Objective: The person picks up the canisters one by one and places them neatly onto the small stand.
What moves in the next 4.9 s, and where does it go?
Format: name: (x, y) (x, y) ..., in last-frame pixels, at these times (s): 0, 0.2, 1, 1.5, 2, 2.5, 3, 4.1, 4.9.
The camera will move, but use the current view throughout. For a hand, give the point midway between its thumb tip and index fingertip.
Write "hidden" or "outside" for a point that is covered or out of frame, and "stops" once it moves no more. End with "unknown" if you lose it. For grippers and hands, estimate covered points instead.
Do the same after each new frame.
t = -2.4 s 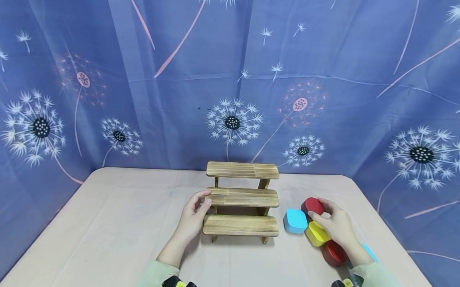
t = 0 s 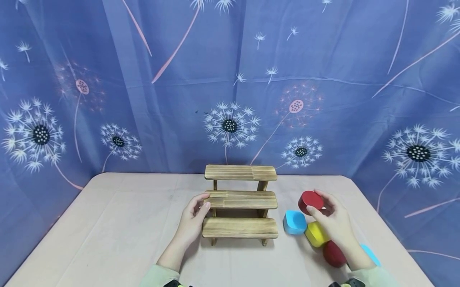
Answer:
round red canister: (310, 202) (309, 201) (301, 196) (295, 193) (289, 189) (282, 185) (276, 181) (261, 172) (246, 167)
right hand: (314, 198) (312, 197) (306, 192) (301, 189) (293, 186) (286, 182) (279, 178) (264, 169) (248, 163)

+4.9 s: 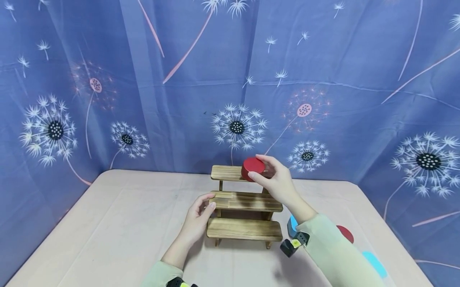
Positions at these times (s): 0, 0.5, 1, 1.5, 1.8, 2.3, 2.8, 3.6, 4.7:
round red canister: (253, 168) (244, 167) (235, 165) (229, 165) stops
right hand: (255, 165) (245, 163) (237, 161) (230, 161) (228, 161) (228, 162) (231, 164) (231, 163) (240, 169)

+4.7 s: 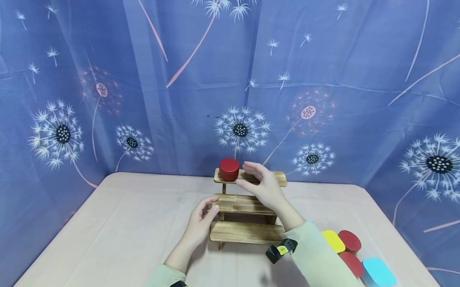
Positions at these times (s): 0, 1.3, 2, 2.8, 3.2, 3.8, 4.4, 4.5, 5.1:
right hand: (243, 172) (265, 189) (275, 198) (290, 207) (299, 212) (311, 216) (327, 218) (330, 219) (348, 219)

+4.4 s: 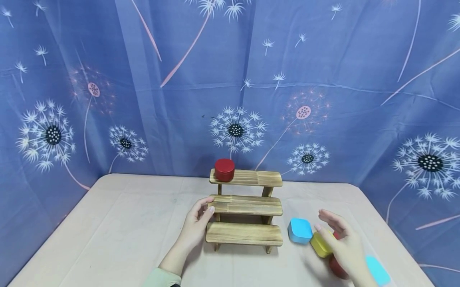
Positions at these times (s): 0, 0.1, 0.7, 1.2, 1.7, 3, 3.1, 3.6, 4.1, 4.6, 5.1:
round red canister: (337, 236) (337, 236) (337, 236) (337, 236) (337, 236) (345, 237) (345, 238) (346, 238) (348, 237) stops
right hand: (323, 218) (325, 218) (343, 218) (350, 221) (352, 225) (346, 237) (346, 237) (347, 237) (348, 236) (350, 234) (351, 232)

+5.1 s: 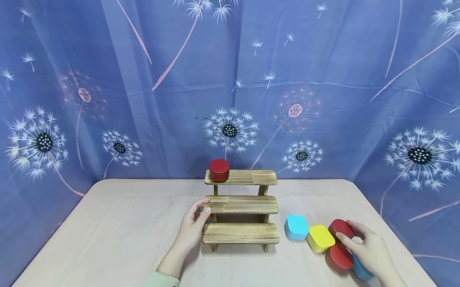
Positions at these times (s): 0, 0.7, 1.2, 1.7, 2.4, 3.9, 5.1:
round red canister: (341, 230) (342, 228) (340, 225) (337, 222) (331, 217) (314, 203) (307, 195)
right hand: (346, 227) (349, 225) (348, 222) (344, 218) (339, 213) (320, 200) (310, 191)

